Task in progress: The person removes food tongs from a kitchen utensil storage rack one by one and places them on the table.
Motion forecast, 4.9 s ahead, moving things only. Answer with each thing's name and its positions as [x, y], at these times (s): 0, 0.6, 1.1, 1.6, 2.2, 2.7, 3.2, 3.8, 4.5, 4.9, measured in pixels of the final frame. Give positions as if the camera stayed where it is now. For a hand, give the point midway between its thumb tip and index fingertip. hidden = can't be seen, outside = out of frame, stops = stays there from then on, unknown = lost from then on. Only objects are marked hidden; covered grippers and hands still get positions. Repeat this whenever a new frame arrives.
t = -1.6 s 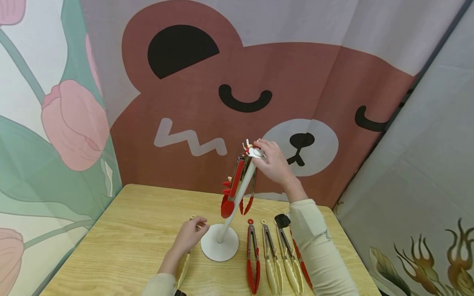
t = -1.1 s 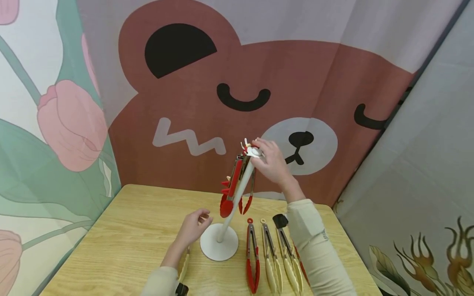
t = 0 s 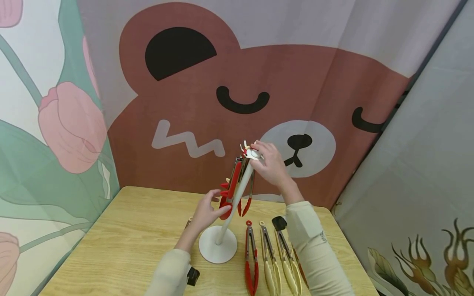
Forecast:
red silicone-tipped tongs: [231, 188] [231, 188] [231, 188] [230, 189] [229, 187] [227, 183] [225, 181] [223, 180] [214, 178] [210, 179]
left hand: [227, 200] [231, 196] [232, 195] [233, 198] [231, 197] [229, 194] [227, 192] [225, 190] [218, 187] [214, 188]

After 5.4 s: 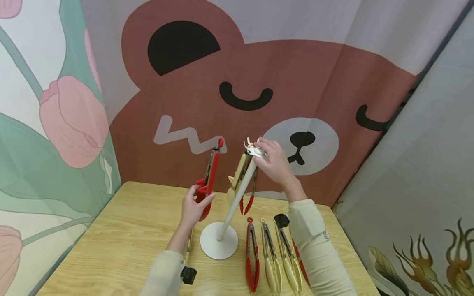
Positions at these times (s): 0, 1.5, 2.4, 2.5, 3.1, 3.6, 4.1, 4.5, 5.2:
red silicone-tipped tongs: [208, 181] [190, 190] [182, 200] [181, 202] [173, 210] [170, 217] [167, 223] [166, 228] [165, 235]
left hand: [211, 191] [189, 202] [181, 213] [180, 214] [172, 222] [167, 227] [165, 231] [164, 236] [163, 245]

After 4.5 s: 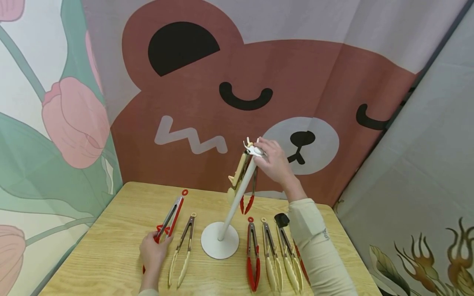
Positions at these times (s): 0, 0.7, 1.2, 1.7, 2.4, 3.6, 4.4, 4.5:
red silicone-tipped tongs: [167, 227] [166, 235] [165, 238] [167, 240] stops
left hand: [165, 236] [164, 244] [164, 248] [166, 250] [166, 252] [166, 252] [167, 239] [168, 238]

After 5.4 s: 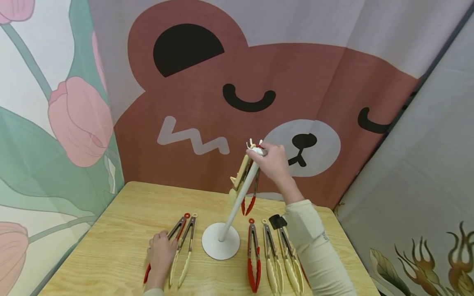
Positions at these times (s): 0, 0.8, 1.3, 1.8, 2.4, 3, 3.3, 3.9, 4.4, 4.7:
right hand: [254, 149] [256, 146] [258, 148] [258, 148] [260, 151] [262, 147] [262, 144] [262, 142] [261, 142] [258, 143]

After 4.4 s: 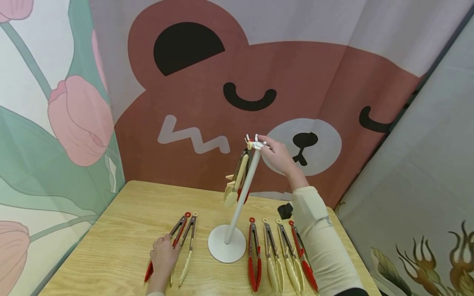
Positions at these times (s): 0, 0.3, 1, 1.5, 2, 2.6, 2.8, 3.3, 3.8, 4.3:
white utensil rack: [242, 197] [242, 197] [238, 197] [238, 197] [238, 196] [236, 197] stops
left hand: [175, 241] [176, 241] [175, 241] [175, 243] [175, 243] [177, 242] [176, 241] [181, 233] [190, 225] [198, 218]
right hand: [261, 142] [259, 142] [254, 142] [253, 143] [251, 142] [248, 141] [244, 140] stops

